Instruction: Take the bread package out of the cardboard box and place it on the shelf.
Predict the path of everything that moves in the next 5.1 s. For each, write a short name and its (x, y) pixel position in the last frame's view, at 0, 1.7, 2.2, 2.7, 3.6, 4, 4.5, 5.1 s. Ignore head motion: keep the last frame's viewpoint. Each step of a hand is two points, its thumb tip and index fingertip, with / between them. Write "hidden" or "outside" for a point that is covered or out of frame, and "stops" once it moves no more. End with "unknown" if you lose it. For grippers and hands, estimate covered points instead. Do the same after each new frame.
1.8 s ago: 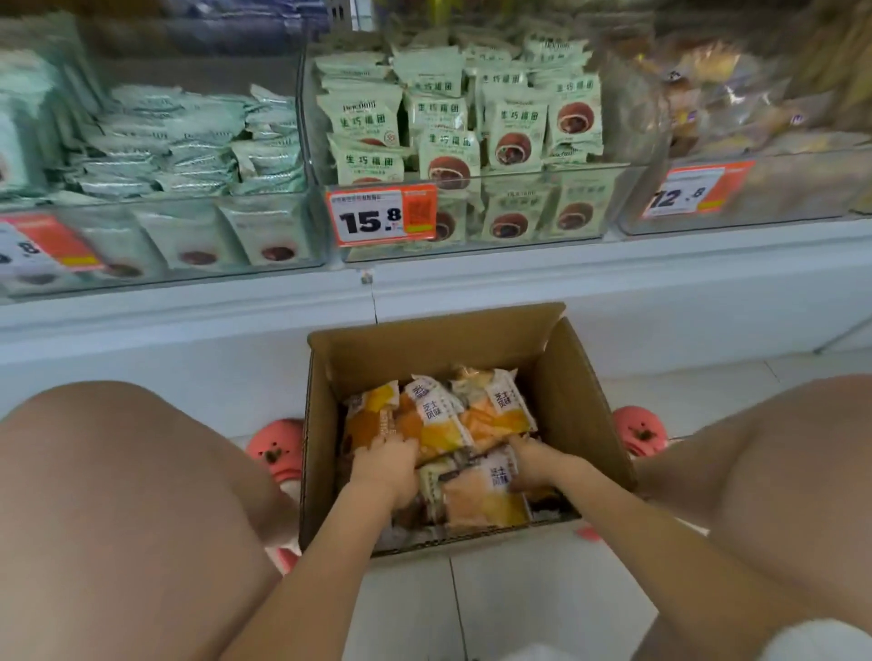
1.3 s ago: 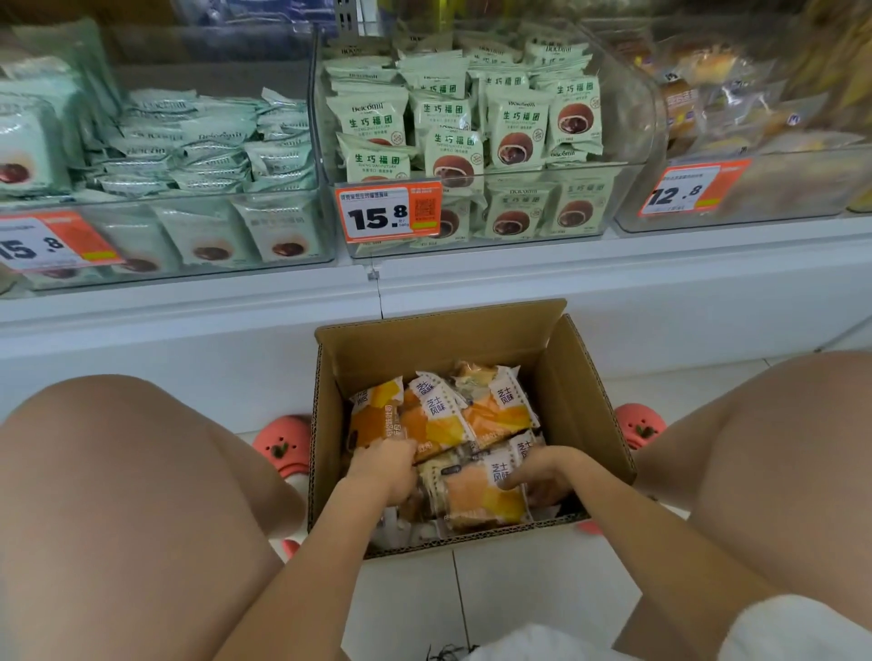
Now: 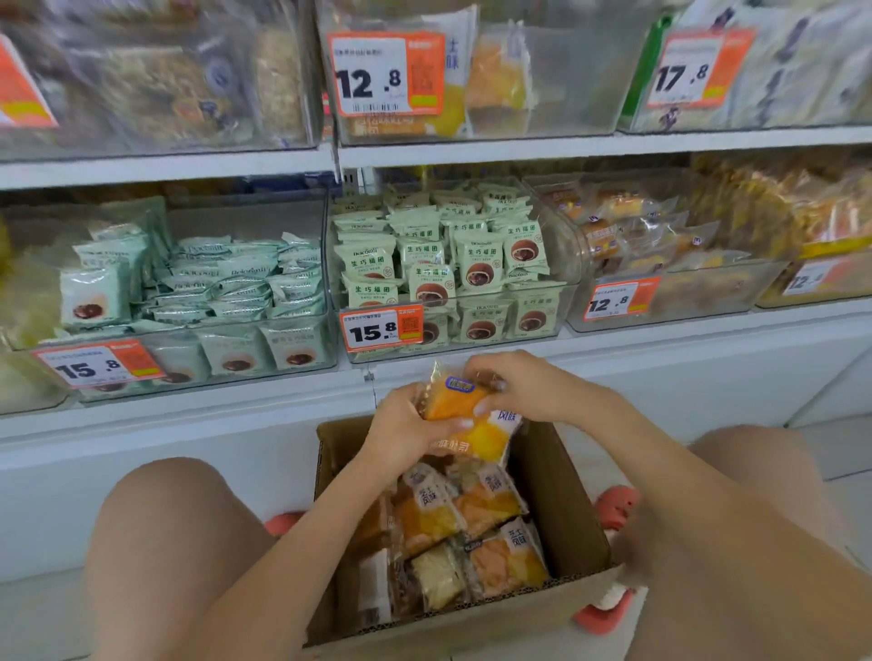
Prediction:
orange cheese toast bread package: (470, 414) (513, 79) (505, 89) stops
left hand: (472, 422)/(459, 397) (429, 18)/(413, 12) (429, 21)/(414, 21) (425, 20)/(411, 31) (427, 530)/(423, 482) (408, 565)/(416, 547) (388, 538)/(397, 535) (412, 476)/(415, 475)
right hand: (468, 414)/(459, 386) (456, 93)/(440, 13) (472, 3)/outside outside/(537, 21) (463, 538)/(467, 488) (486, 612)/(492, 603) (459, 619)/(463, 609) (411, 548)/(401, 527)

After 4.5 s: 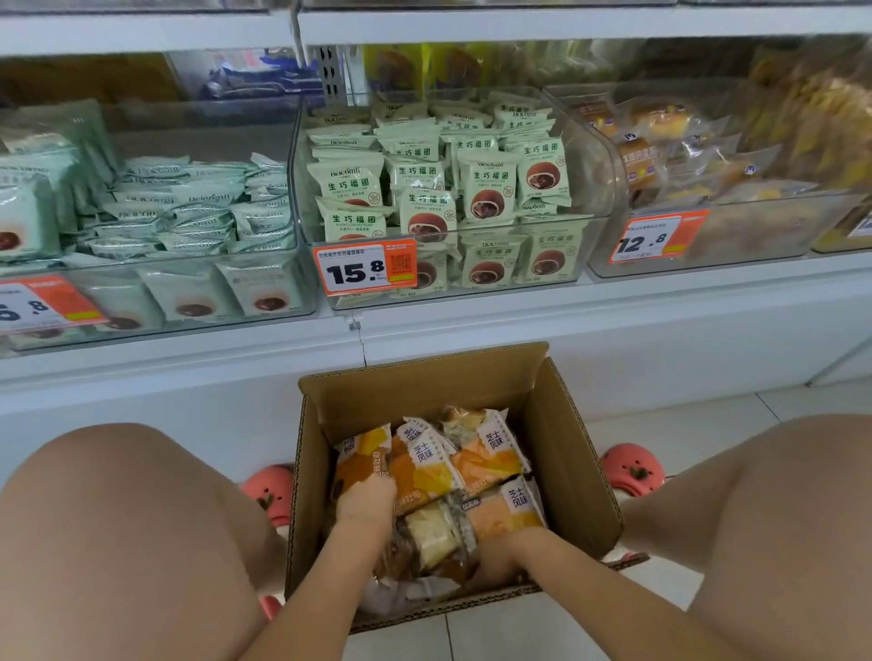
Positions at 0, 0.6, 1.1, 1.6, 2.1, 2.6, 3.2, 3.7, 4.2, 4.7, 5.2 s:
orange cheese toast bread package: hidden (396, 499) (397, 416) (427, 432) (432, 426) (457, 372) outside outside stops
left hand: (378, 501)/(388, 496) (404, 439)/(407, 438) (411, 402)/(408, 402) (427, 433)/(429, 415) (427, 413)/(428, 400) (420, 360)/(426, 355) outside outside outside outside (413, 486)/(410, 480)
right hand: (453, 584)/(458, 571) (401, 516)/(392, 492) (417, 483)/(386, 417) (463, 376)/(459, 372) (487, 358)/(487, 387) (461, 362)/(461, 352) outside outside outside outside (491, 486)/(475, 450)

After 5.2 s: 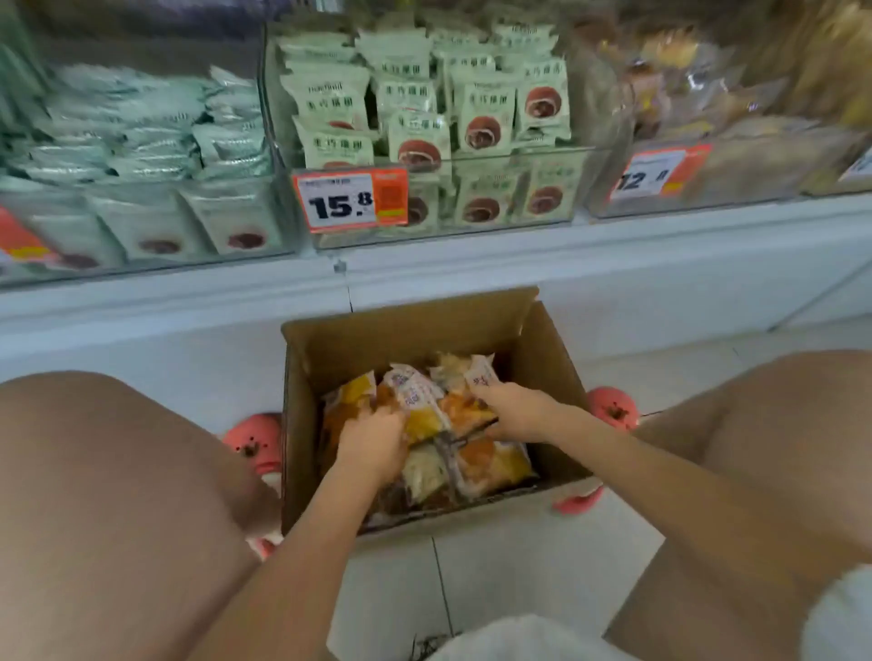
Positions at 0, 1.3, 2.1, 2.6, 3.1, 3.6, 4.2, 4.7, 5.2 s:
orange cheese toast bread package: (490, 465) (449, 485) (460, 389) (489, 86) outside outside outside outside outside
left hand: (404, 430)/(400, 425) (396, 458)/(410, 447) (465, 398)/(450, 375) (489, 139)/(465, 117) outside outside outside outside (401, 382)/(409, 350)
right hand: (481, 428)/(464, 395) (453, 480)/(476, 477) (483, 383)/(473, 350) (462, 114)/(452, 58) outside outside outside outside (461, 357)/(460, 344)

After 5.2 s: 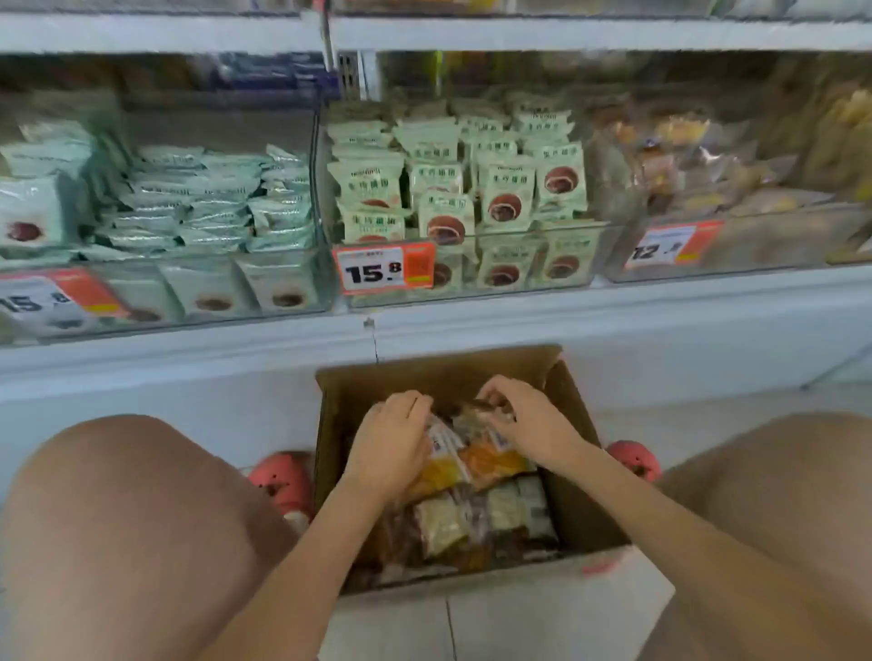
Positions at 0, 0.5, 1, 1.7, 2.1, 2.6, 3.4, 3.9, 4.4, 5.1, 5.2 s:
orange cheese toast bread package: hidden (381, 532) (376, 540) (403, 508) (414, 511) (451, 446) (423, 419) (444, 208) outside outside outside
left hand: (420, 435)/(429, 403) (357, 519)/(362, 511) (363, 527)/(353, 513) (355, 465)/(397, 483) (350, 469)/(383, 497) (378, 450)/(389, 446) (422, 437)/(418, 394) (437, 204)/(473, 201) outside outside outside
right hand: (478, 413)/(478, 399) (396, 533)/(406, 530) (364, 516)/(370, 522) (452, 460)/(432, 471) (459, 467)/(457, 480) (462, 438)/(461, 445) (421, 429)/(396, 366) (477, 201)/(469, 224) outside outside outside

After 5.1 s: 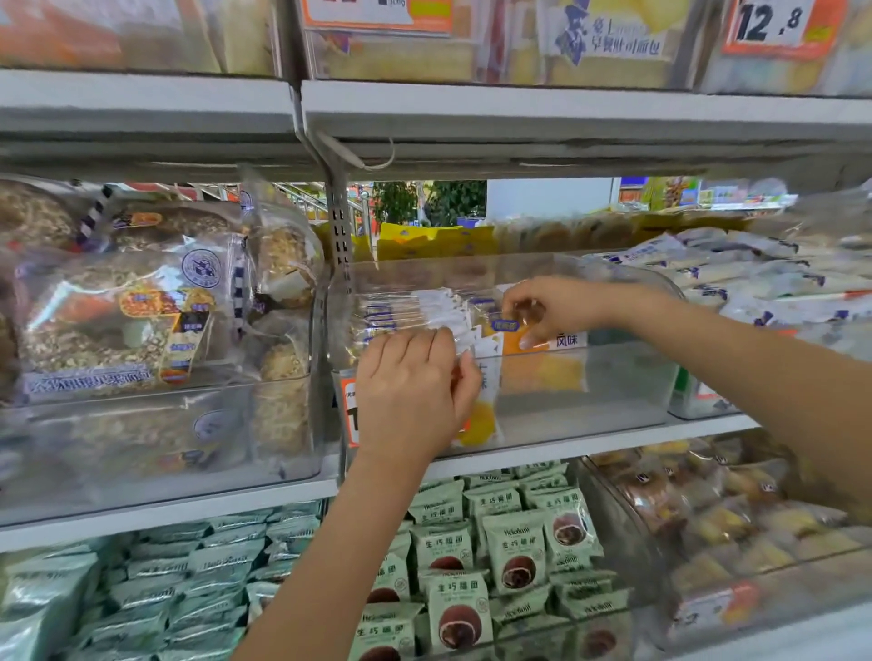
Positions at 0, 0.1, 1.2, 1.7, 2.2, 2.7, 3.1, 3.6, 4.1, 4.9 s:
orange cheese toast bread package: (540, 348) (541, 349) hidden hidden hidden hidden (552, 374) (552, 374) hidden hidden
orange cheese toast bread package: outside outside outside outside outside outside outside (573, 295) (549, 364) (545, 354)
left hand: (453, 342)/(434, 344) (455, 342)/(435, 344) outside outside outside outside outside (443, 367)/(428, 336) (446, 363)/(431, 337) outside
right hand: (519, 350)/(510, 321) (518, 352)/(513, 307) outside outside outside outside outside/(556, 652) (572, 289)/(570, 264) (571, 356)/(580, 343) outside/(567, 636)

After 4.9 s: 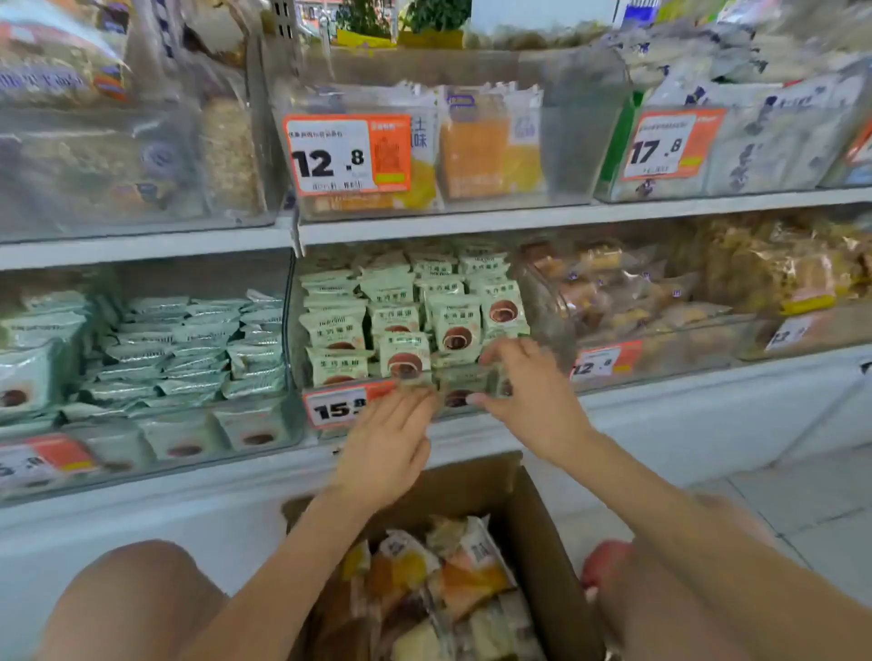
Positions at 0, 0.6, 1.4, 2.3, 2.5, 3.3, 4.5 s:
orange cheese toast bread package: (471, 568) (467, 569) (458, 602) (471, 451) (552, 197) (499, 141) hidden
left hand: (421, 429)/(436, 393) (379, 652)/(378, 597) (398, 643)/(389, 627) (446, 467)/(439, 448) (385, 198)/(388, 222) (366, 67)/(357, 126) (335, 613)/(331, 607)
right hand: (470, 391)/(484, 358) (464, 596)/(501, 553) (447, 607)/(468, 599) (491, 441)/(487, 426) (579, 205)/(589, 170) (509, 140)/(525, 107) (384, 598)/(400, 614)

